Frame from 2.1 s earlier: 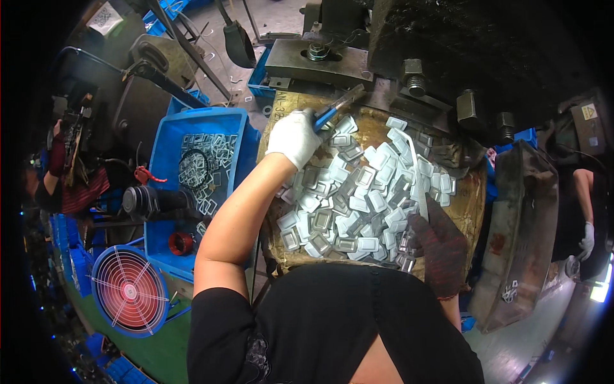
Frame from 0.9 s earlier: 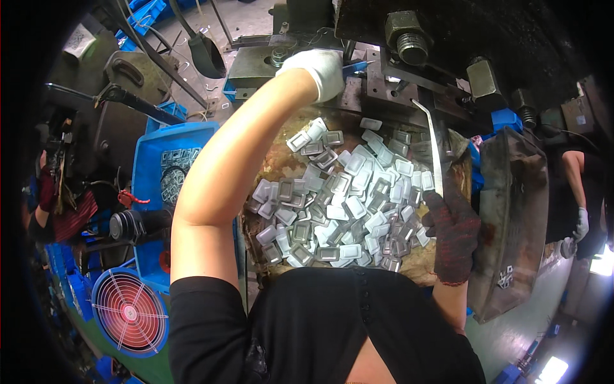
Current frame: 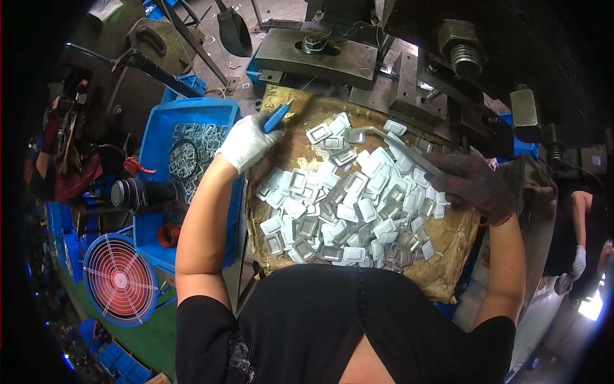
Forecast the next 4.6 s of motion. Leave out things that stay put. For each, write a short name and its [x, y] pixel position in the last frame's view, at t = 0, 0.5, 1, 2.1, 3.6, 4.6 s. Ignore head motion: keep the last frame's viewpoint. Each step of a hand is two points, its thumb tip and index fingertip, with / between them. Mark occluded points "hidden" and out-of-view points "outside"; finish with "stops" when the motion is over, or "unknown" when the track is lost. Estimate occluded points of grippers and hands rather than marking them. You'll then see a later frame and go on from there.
blue-handled metal blade tool: [286, 108] [285, 108] [363, 142] [341, 114] [353, 82] [333, 105]
long bent-tip metal tweezers: [413, 156] [409, 163] [414, 178] [441, 141] [400, 184] [457, 145]
left hand: [283, 133]/[272, 123] [282, 134]/[272, 123] [344, 160]/[339, 142] [327, 130]/[316, 114] [350, 116]/[338, 103] [323, 126]/[320, 113]
right hand: [436, 183]/[428, 158] [440, 190]/[432, 171] [443, 206]/[433, 188] [430, 174]/[439, 157] [402, 233]/[410, 208] [443, 177]/[458, 159]

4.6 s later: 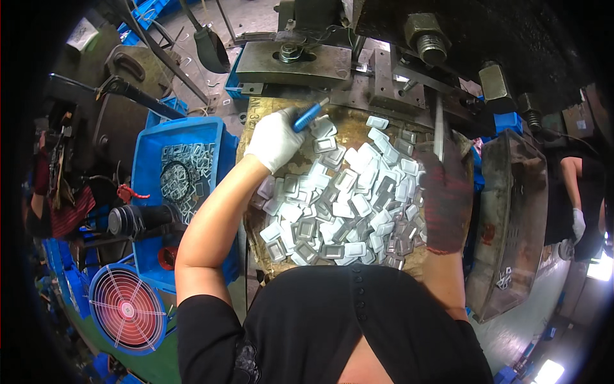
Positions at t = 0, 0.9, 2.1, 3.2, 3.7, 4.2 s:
blue-handled metal blade tool: [317, 108] [295, 87] [345, 135] [306, 93] [351, 86] [356, 60]
long bent-tip metal tweezers: [439, 130] [397, 165] [425, 126] [384, 177] [416, 164] [433, 127]
rectangular stamped metal blank: hidden hidden [325, 123] [334, 122] [392, 112] hidden
left hand: [310, 130]/[305, 117] [310, 114]/[306, 121] [326, 154]/[316, 138] [329, 124]/[330, 127] [349, 116]/[335, 117] [340, 84]/[327, 79]
right hand: [431, 162]/[443, 143] [398, 215]/[404, 192] [420, 160]/[427, 142] [386, 224]/[390, 198] [415, 209]/[417, 185] [427, 160]/[430, 141]

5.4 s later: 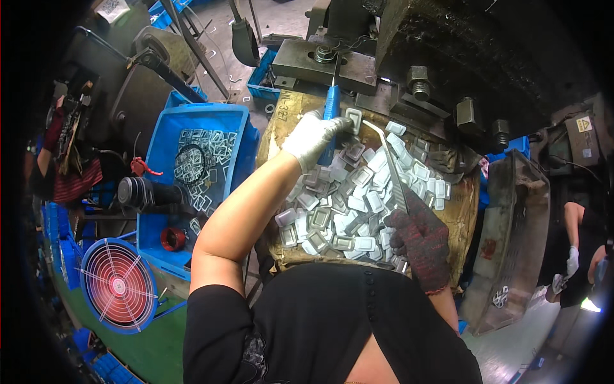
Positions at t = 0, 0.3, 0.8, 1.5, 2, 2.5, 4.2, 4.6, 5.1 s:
blue-handled metal blade tool: [334, 88] [343, 87] [379, 87] [376, 114] [337, 93] [343, 87] [356, 123] [332, 94] [363, 99]
long bent-tip metal tweezers: [393, 171] [388, 178] [407, 174] [443, 132] [449, 138] [394, 175] [455, 138] [397, 171] [421, 166]
rectangular stamped metal blank: [353, 120] [349, 125] [377, 123] hidden hidden hidden hidden hidden hidden
rectangular stamped metal blank: hidden hidden hidden hidden hidden hidden hidden [353, 120] [399, 117]
left hand: [351, 120]/[348, 124] [351, 126]/[346, 116] [374, 124]/[369, 115] [355, 118]/[358, 106] [333, 119]/[328, 108] [357, 123]/[348, 123] [350, 148]/[340, 136] [353, 126]/[350, 132] [358, 121]/[348, 118]
right hand: [397, 216]/[402, 194] [395, 219]/[399, 196] [409, 212]/[410, 190] [436, 160]/[437, 146] [439, 162]/[445, 148] [400, 218]/[403, 196] [444, 163]/[448, 147] [404, 216]/[409, 190] [421, 203]/[426, 182]

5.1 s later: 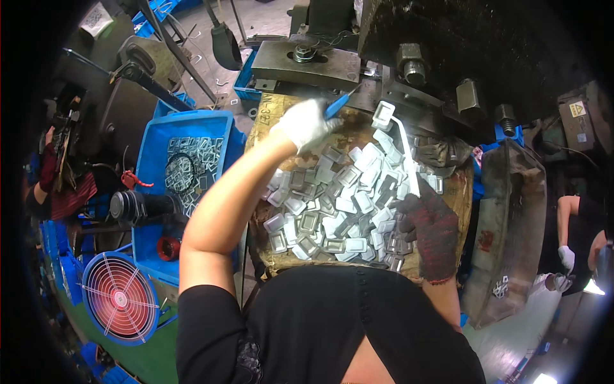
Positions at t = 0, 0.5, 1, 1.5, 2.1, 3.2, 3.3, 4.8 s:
blue-handled metal blade tool: [346, 97] [366, 57] [346, 119] [331, 90] [356, 90] [355, 160] [349, 179] [331, 89]
long bent-tip metal tweezers: [410, 162] [438, 133] [448, 132] [389, 168] [415, 163] [421, 123] [421, 126] [380, 174]
rectangular stamped metal blank: hidden hidden hidden [349, 120] [390, 113] hidden hidden hidden
left hand: [342, 120]/[332, 117] [350, 76]/[343, 77] [335, 139]/[332, 131] [350, 122]/[345, 126] [352, 115]/[341, 113] [333, 166]/[337, 147] [327, 177]/[332, 160] [341, 125]/[336, 115]
right hand: [412, 201]/[416, 179] [435, 165]/[434, 149] [439, 158]/[443, 139] [396, 214]/[399, 190] [414, 203]/[418, 182] [411, 154]/[421, 138] [412, 157]/[422, 141] [386, 216]/[391, 192]

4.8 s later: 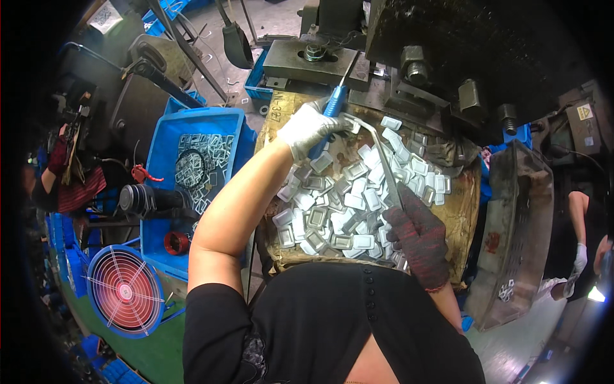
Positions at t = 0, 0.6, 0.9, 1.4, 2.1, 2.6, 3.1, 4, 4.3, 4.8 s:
blue-handled metal blade tool: [341, 88] [368, 88] [394, 73] [344, 131] [326, 91] [340, 97] [372, 115] [342, 155] [346, 137] [329, 88]
long bent-tip metal tweezers: [388, 172] [414, 166] [451, 147] [431, 126] [390, 168] [390, 175] [384, 182] [428, 122] [447, 131] [395, 168]
rectangular stamped metal blank: [350, 124] [388, 118] [437, 100] hidden hidden hidden hidden hidden hidden hidden
rectangular stamped metal blank: hidden [321, 141] [321, 141] [329, 134] [343, 122] [347, 129] hidden hidden hidden hidden
left hand: [350, 123]/[345, 114] [355, 111]/[348, 101] [362, 77]/[358, 76] [325, 151]/[316, 135] [348, 128]/[339, 119] [347, 133]/[340, 118] [341, 132]/[352, 112] [327, 168]/[317, 148] [319, 150]/[319, 135] [349, 117]/[345, 125]
right hand: [393, 213]/[399, 190] [414, 207]/[419, 186] [444, 180]/[447, 165] [423, 156]/[432, 140] [397, 215]/[401, 192] [395, 220]/[401, 194] [394, 224]/[400, 197] [421, 152]/[427, 137] [436, 159]/[444, 144] [399, 212]/[405, 191]

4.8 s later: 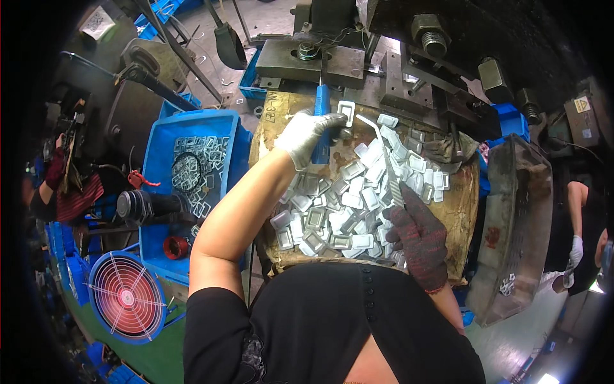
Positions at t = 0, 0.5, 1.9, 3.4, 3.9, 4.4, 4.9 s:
blue-handled metal blade tool: [322, 87] [327, 91] [354, 126] [378, 82] [347, 133] [323, 145] [314, 90]
long bent-tip metal tweezers: [391, 167] [377, 176] [433, 124] [443, 160] [432, 121] [462, 140] [390, 168]
rectangular stamped metal blank: [345, 113] [334, 126] hidden hidden hidden hidden hidden
left hand: [343, 116]/[340, 125] [340, 127]/[332, 117] [327, 139]/[327, 120] [352, 94]/[344, 91] [320, 137]/[328, 125] [300, 161]/[295, 144] [337, 124]/[332, 123]
right hand: [397, 212]/[402, 190] [387, 218]/[392, 194] [426, 154]/[435, 135] [437, 196]/[444, 178] [427, 154]/[433, 139] [449, 168]/[455, 149] [397, 214]/[402, 190]

